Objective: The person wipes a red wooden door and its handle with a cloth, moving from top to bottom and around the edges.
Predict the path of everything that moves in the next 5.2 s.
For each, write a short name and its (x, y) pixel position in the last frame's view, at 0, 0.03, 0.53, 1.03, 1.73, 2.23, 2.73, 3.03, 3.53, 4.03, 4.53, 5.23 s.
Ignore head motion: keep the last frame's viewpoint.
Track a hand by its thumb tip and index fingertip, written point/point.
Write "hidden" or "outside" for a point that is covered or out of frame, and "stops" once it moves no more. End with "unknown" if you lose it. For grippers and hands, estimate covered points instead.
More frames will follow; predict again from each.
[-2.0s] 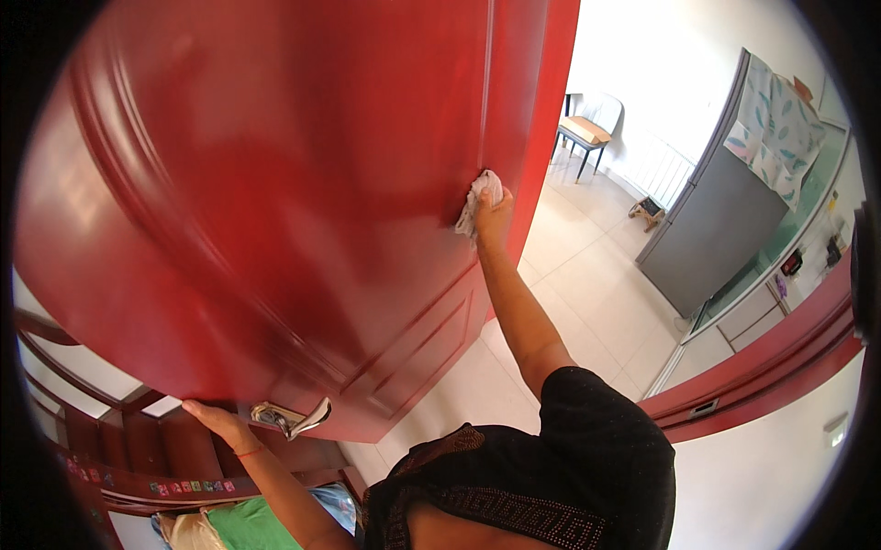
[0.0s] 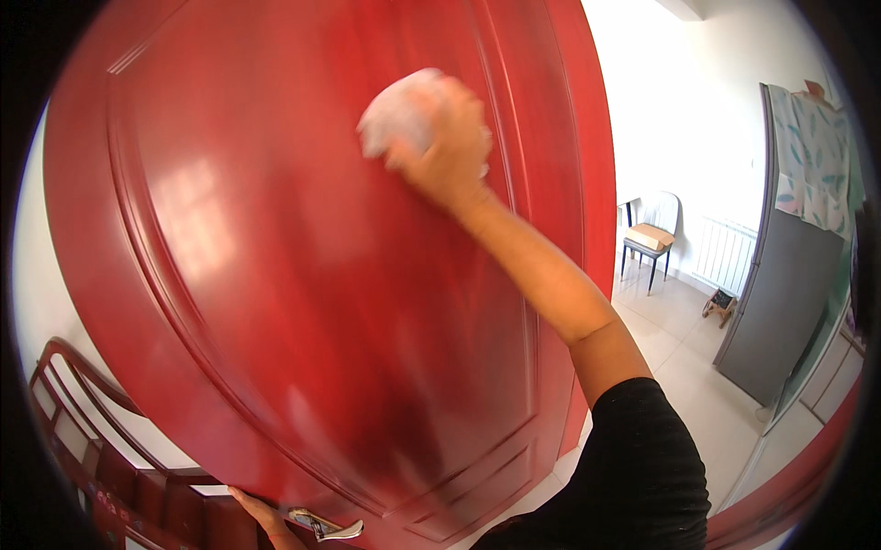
pale cleaning cloth: (410, 117) (384, 144) (447, 18) (183, 75) (325, 453) (357, 342) (566, 220) (478, 157) (557, 103) (518, 100) (500, 11) (538, 16)
left hand: (229, 489)/(227, 474) (227, 489)/(226, 474) (227, 485)/(236, 466) (233, 491)/(246, 474) (226, 470)/(238, 453) (225, 472)/(234, 454) (218, 479)/(221, 465) (218, 481)/(223, 466) (211, 480)/(211, 468) (217, 479)/(220, 466) (220, 477)/(223, 463) unknown
right hand: (387, 140)/(410, 95) (371, 167)/(383, 120) (432, 2)/outside (148, 74)/(151, 38) (316, 473)/(303, 472) (353, 368)/(347, 344) (567, 210)/(591, 209) (468, 166)/(496, 132) (557, 92)/(580, 84) (508, 107)/(531, 78) (492, 0)/outside (537, 6)/(557, 7)

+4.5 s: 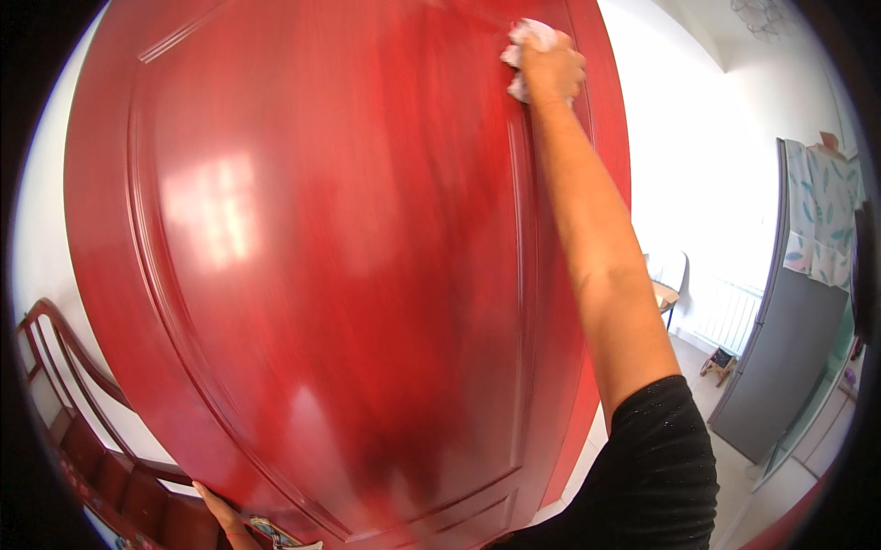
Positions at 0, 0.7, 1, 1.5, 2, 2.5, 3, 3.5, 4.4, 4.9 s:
pale cleaning cloth: (530, 54) (567, 62) (538, 56) (341, 13) (170, 79) (139, 147) (167, 365) (194, 319) (515, 299) (566, 317)
right hand: (523, 41)/(555, 40) (567, 51)/(587, 54) (529, 45)/(562, 42) (315, 7)/outside (142, 80)/(144, 50) (94, 167)/(89, 144) (161, 384)/(147, 379) (191, 335)/(172, 317) (512, 297)/(547, 287) (563, 311)/(587, 314)

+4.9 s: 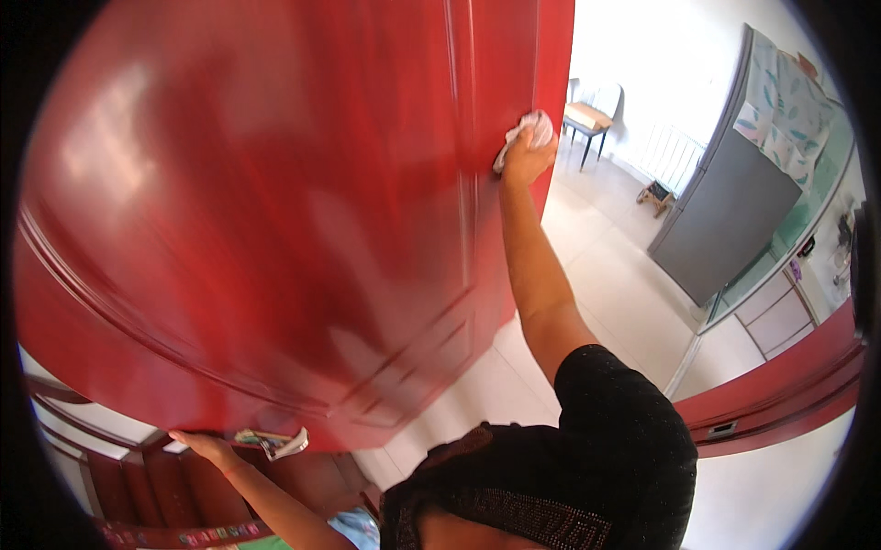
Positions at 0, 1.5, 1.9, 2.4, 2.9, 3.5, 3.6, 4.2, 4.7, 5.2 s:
pale cleaning cloth: (527, 136) (382, 184) (365, 284) (332, 277) (225, 430) (380, 352) (357, 365) (359, 248) (296, 310) (329, 350)
left hand: (166, 433)/(166, 415) (171, 433)/(171, 410) (172, 428)/(172, 404) (173, 422)/(182, 398) (171, 429)/(185, 399) (166, 429)/(169, 401) (164, 430)/(166, 402) (220, 443)/(225, 423) (257, 445)/(258, 430) (246, 429)/(243, 418)
right hand: (525, 129)/(550, 133) (367, 201)/(412, 174) (357, 297)/(380, 273) (326, 285)/(367, 259) (233, 446)/(217, 451) (377, 351)/(402, 343) (356, 363)/(383, 351) (352, 228)/(391, 183) (291, 319)/(285, 326) (327, 353)/(326, 358)

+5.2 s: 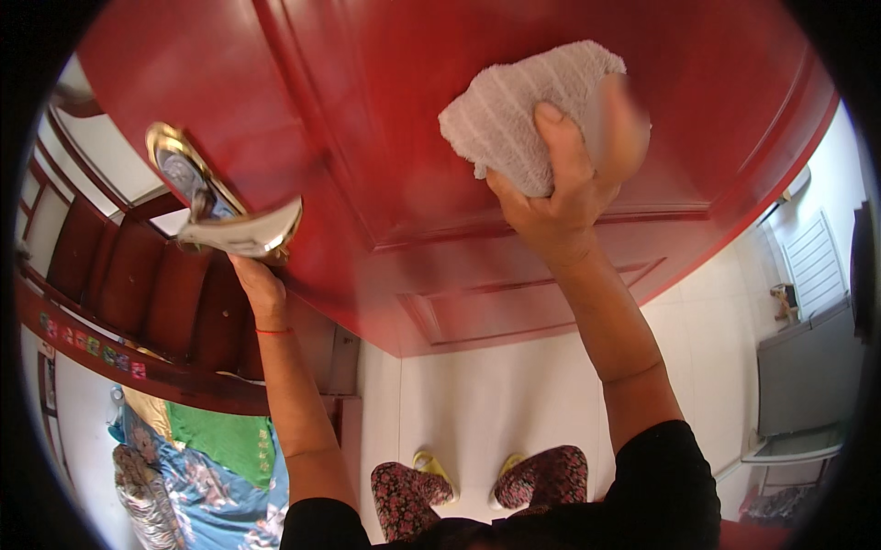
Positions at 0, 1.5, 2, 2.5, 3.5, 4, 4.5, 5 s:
pale cleaning cloth: (534, 117) (663, 133) (631, 167) (758, 164) (701, 213) (558, 241) (731, 207) (670, 104)
left hand: (226, 239)/(238, 222) (210, 206)/(240, 184) (199, 229)/(224, 194) (181, 223)/(195, 193) (195, 223)/(209, 190) (214, 236)/(236, 199) (269, 270)/(277, 240) (280, 275)/(302, 247)
right hand: (501, 138)/(532, 112) (640, 143)/(689, 121) (606, 177)/(659, 166) (734, 152)/(770, 163) (687, 210)/(722, 221) (527, 250)/(549, 249) (736, 202)/(754, 217) (635, 102)/(700, 90)

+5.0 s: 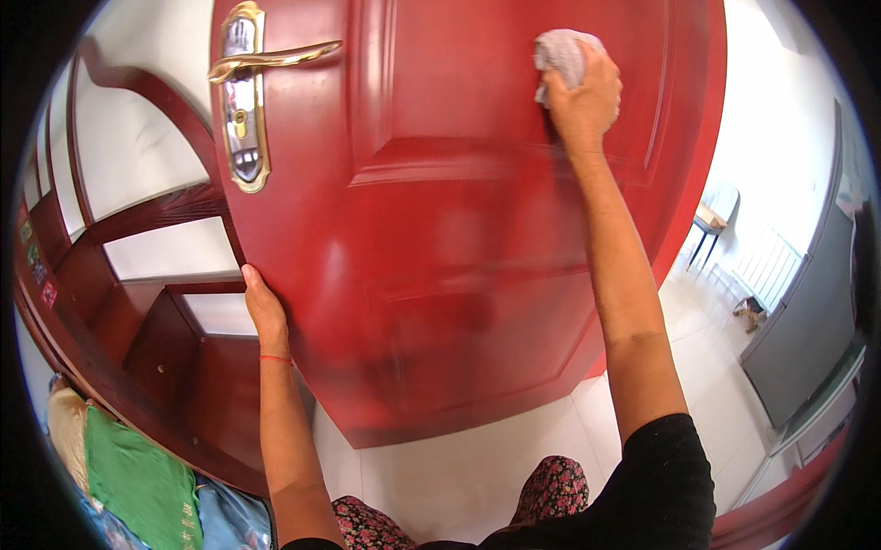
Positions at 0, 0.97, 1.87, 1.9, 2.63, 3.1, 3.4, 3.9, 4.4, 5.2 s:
pale cleaning cloth: (567, 62) (599, 87) outside outside (360, 15) (345, 118) (314, 192) (443, 132) (553, 91) (631, 193)
left hand: (242, 267)/(267, 260) (233, 266)/(249, 256) (247, 281)/(277, 283) (246, 281)/(275, 284) (246, 271)/(272, 275) (247, 262)/(272, 271) (252, 264)/(276, 271) (236, 270)/(260, 263) (238, 274)/(257, 266) (230, 269)/(237, 257)
right hand: (547, 71)/(579, 43) (590, 99)/(615, 70) outside outside (364, 50)/(330, 5) (346, 148)/(312, 110) (302, 222)/(276, 184) (431, 158)/(421, 118) (540, 97)/(573, 67) (616, 203)/(643, 184)

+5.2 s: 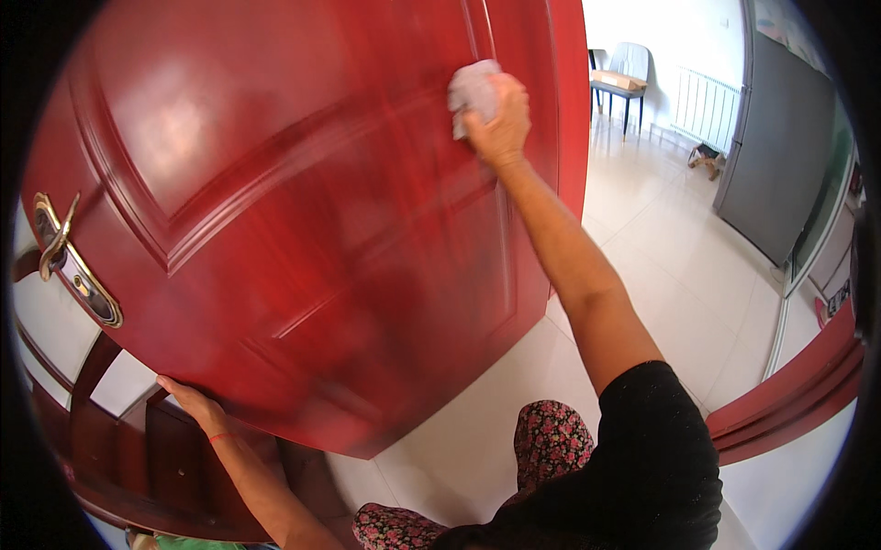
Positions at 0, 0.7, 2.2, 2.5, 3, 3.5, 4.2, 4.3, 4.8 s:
pale cleaning cloth: (476, 94) (536, 216) (405, 198) (378, 144) (188, 374) (199, 271) (339, 304) (378, 258) (517, 172)
left hand: (156, 379)/(161, 361) (155, 381)/(160, 374) (225, 418)/(226, 398) (228, 417)/(229, 397) (231, 417)/(250, 403) (232, 412)/(254, 409) (224, 417)/(228, 398) (222, 419)/(225, 399) (217, 423)/(216, 409)
right hand: (464, 113)/(485, 78) (535, 207)/(548, 204) (399, 201)/(421, 171) (366, 142)/(399, 113) (198, 403)/(173, 402) (192, 270)/(163, 255) (345, 323)/(332, 305) (372, 275)/(379, 244) (509, 167)/(534, 159)

